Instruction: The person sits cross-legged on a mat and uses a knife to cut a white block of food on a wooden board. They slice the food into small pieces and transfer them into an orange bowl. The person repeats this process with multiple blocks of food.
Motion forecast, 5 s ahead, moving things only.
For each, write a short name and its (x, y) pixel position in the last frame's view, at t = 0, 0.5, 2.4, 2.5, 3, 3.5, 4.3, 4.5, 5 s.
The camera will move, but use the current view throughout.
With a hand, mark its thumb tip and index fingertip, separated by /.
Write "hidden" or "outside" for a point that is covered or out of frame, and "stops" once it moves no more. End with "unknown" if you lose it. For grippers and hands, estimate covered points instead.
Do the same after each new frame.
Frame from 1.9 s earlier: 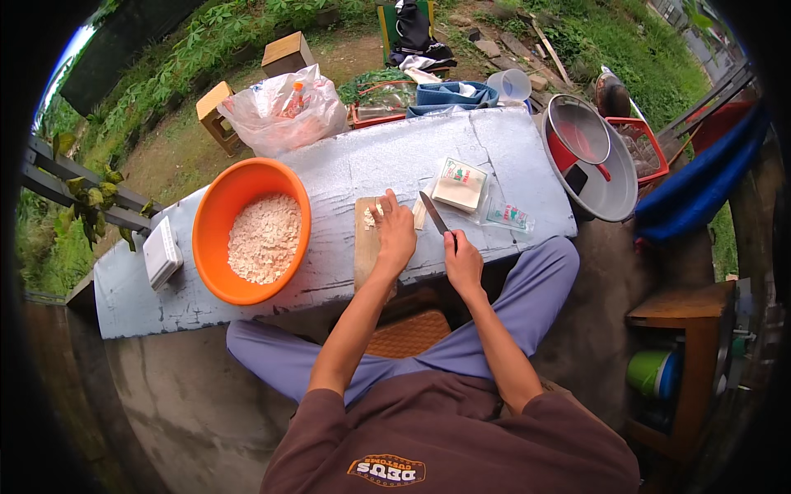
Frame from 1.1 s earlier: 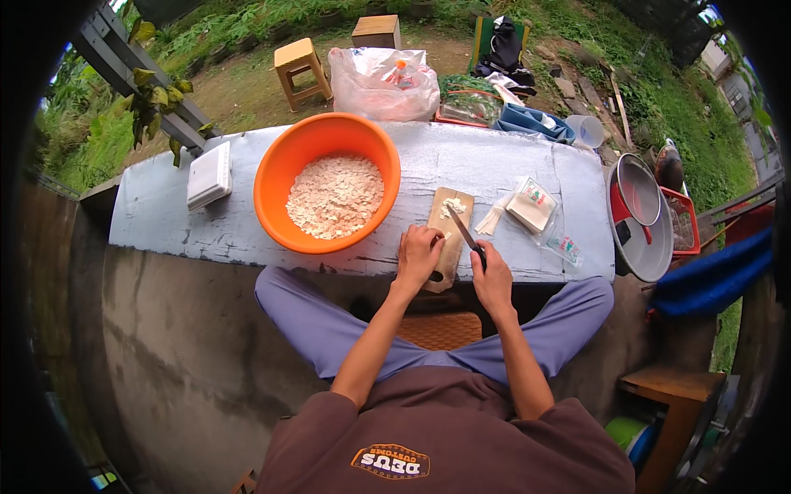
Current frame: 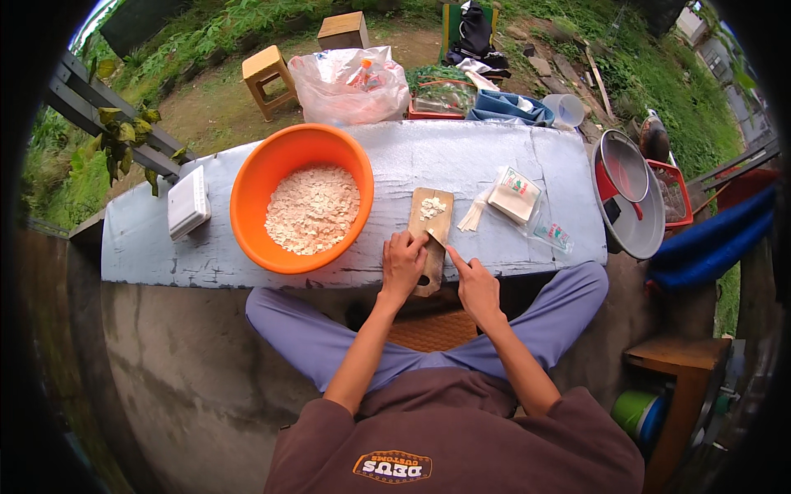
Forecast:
black-handled kitchen knife: (442, 245) (442, 242) (432, 222) (432, 223) (429, 228) (425, 227) (419, 234) (419, 233) (417, 238)
thin white food strip: (424, 239) (428, 238) (430, 214) (430, 214) (428, 216) (426, 219) (418, 227) (419, 226) (414, 232)
left hand: (422, 249)/(426, 238) (445, 273)/(427, 235) (427, 246)/(421, 222) (424, 246)/(420, 223) (422, 247)/(419, 225) (418, 252)/(413, 230) (410, 256)/(407, 238) stops
right hand: (462, 275)/(449, 248) (456, 270)/(447, 246) (451, 255)/(436, 225) (450, 256)/(434, 227) (444, 259)/(433, 231) (442, 256)/(429, 230) (439, 261)/(423, 236) stops

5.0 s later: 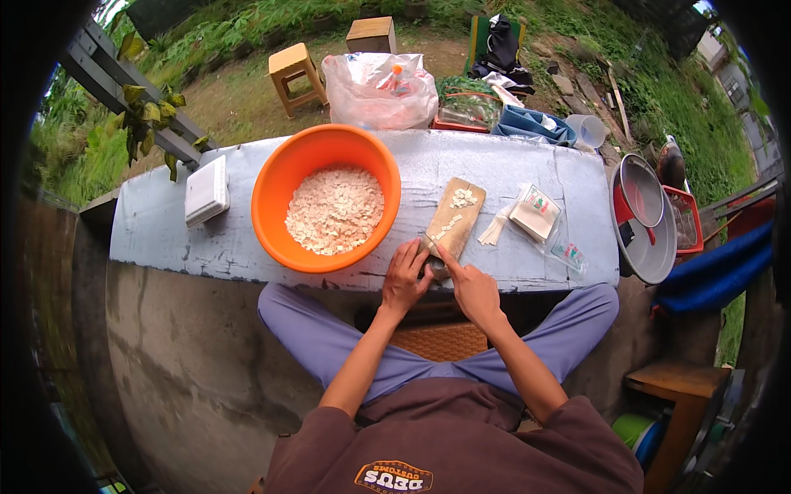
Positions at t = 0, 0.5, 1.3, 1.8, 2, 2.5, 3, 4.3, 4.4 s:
black-handled kitchen knife: (436, 247) (465, 226) (485, 227) (499, 221) (498, 221) (469, 247) (462, 248) (449, 241) (447, 240)
thin white food strip: hidden hidden hidden (484, 226) (484, 225) (436, 247) (446, 242) stops
left hand: (427, 267)/(425, 248) (424, 267)/(426, 247) (444, 249)/(444, 223) (477, 237)/(481, 223) (477, 238)/(478, 230) (424, 257)/(422, 245) (443, 250)/(449, 240) (435, 255)/(440, 247) (433, 256)/(439, 248)
right hand: (452, 272)/(438, 247) (474, 257)/(469, 230) (487, 252)/(486, 227) (498, 254)/(502, 228) (498, 252)/(501, 228) (475, 273)/(470, 248) (474, 280)/(466, 253) (459, 273)/(452, 246) (459, 271)/(451, 244)

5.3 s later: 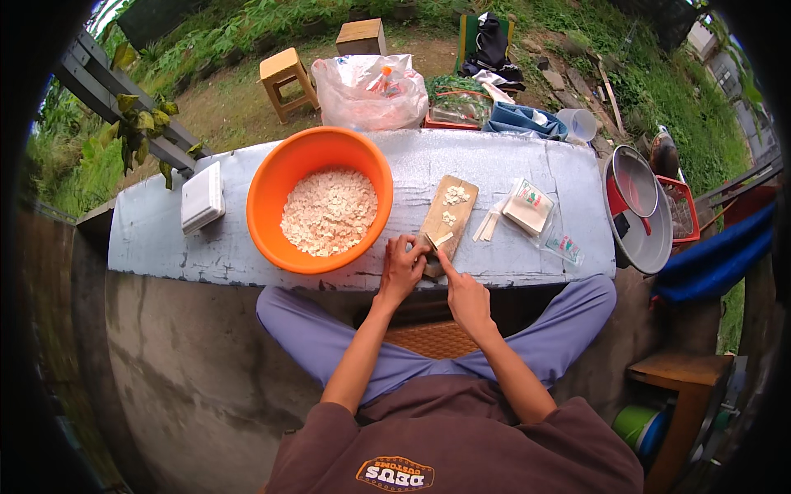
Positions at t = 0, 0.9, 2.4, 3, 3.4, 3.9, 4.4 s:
black-handled kitchen knife: (436, 248) (427, 246) (433, 250) (429, 252) (451, 237) (458, 237) (490, 225)
left hand: (421, 257)/(427, 247) (419, 260)/(419, 252) (419, 250)/(417, 246) (418, 252)/(416, 249) (420, 249)/(419, 244) (439, 252)/(423, 225) (466, 231)/(460, 194)
right hand: (451, 279)/(440, 252) (441, 275)/(429, 249) (447, 281)/(438, 253) (443, 281)/(432, 254) (462, 268)/(455, 242) (465, 269)/(463, 241) (494, 253)/(492, 228)

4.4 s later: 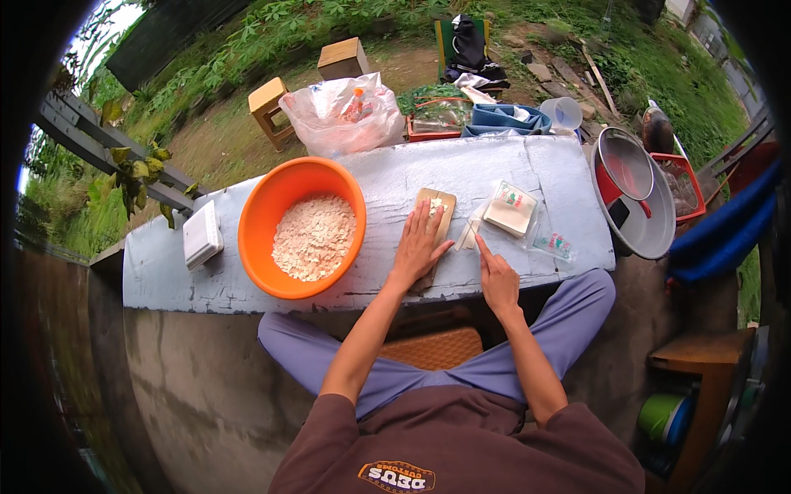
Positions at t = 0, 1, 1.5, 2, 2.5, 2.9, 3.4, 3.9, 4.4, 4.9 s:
black-handled kitchen knife: (475, 232) (475, 224) (475, 224) (436, 255) (435, 256) (431, 253) (424, 249) (420, 255) (417, 260) (416, 266)
thin white food strip: (462, 237) (466, 231) (453, 241) (416, 246) (417, 250) (419, 250) (420, 248) (417, 250) stops
left hand: (451, 242)/(440, 206) (462, 242)/(458, 235) (452, 248)/(451, 239) (419, 257)/(417, 248) (418, 259)/(419, 247) (417, 263)/(421, 251) (413, 263)/(417, 253) (409, 267)/(412, 256) (407, 268)/(409, 258) (404, 269)/(405, 262)
right hand: (482, 260)/(477, 236) (483, 259)/(481, 232) (481, 257)/(480, 232) (451, 280)/(440, 258) (454, 279)/(440, 258) (451, 282)/(437, 257) (441, 279)/(428, 252) (441, 282)/(421, 253) (434, 284)/(418, 257) (435, 294)/(419, 266)

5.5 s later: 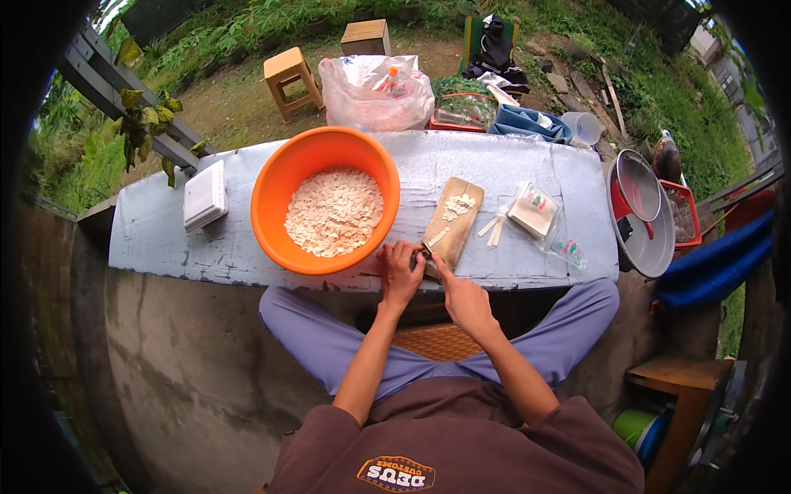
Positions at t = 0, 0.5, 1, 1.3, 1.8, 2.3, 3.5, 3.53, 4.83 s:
black-handled kitchen knife: (433, 253) (431, 253) (429, 259) (435, 248) (430, 257) (470, 234) (500, 219) stops
left hand: (419, 256)/(420, 251) (420, 256)/(421, 251) (421, 258)/(417, 256) (423, 255)/(420, 251) (422, 257)/(420, 254) (429, 249)/(426, 240) (472, 207)/(467, 203) (473, 206)/(467, 203) (488, 231)/(484, 224)
right hand: (446, 285)/(437, 254) (443, 284)/(435, 253) (444, 290)/(434, 260) (446, 278)/(439, 249) (444, 287)/(434, 258) (476, 262)/(472, 235) (500, 253)/(505, 228) stops

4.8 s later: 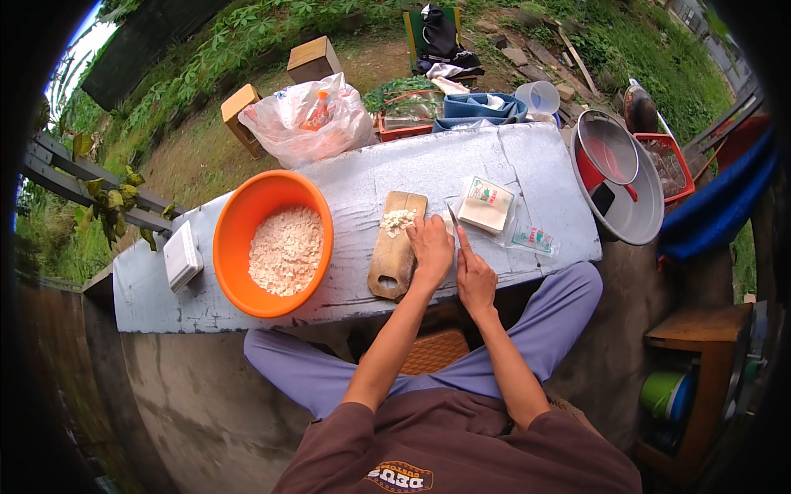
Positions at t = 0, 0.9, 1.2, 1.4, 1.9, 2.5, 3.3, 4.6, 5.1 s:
black-handled kitchen knife: (455, 221) (456, 221) (457, 222) (457, 221) (456, 221) (435, 253) (419, 256) (405, 260) (403, 265)
thin white food strip: hidden (446, 233) hidden hidden hidden (399, 248) (401, 253) (397, 253) (394, 258)
left hand: (447, 233)/(441, 228) (441, 246)/(436, 240) (415, 256)/(405, 250) (396, 247)/(374, 232) (406, 234)/(387, 213) (395, 264)/(397, 247) (397, 267)/(403, 252) (391, 273)/(394, 262) (392, 272)/(390, 265)
right hand: (460, 253)/(460, 228) (459, 253)/(461, 228) (461, 254)/(462, 228) (462, 254)/(463, 227) (463, 253)/(463, 227) (445, 273)/(437, 253) (440, 276)/(424, 257) (431, 281)/(416, 263) (425, 284)/(410, 267)

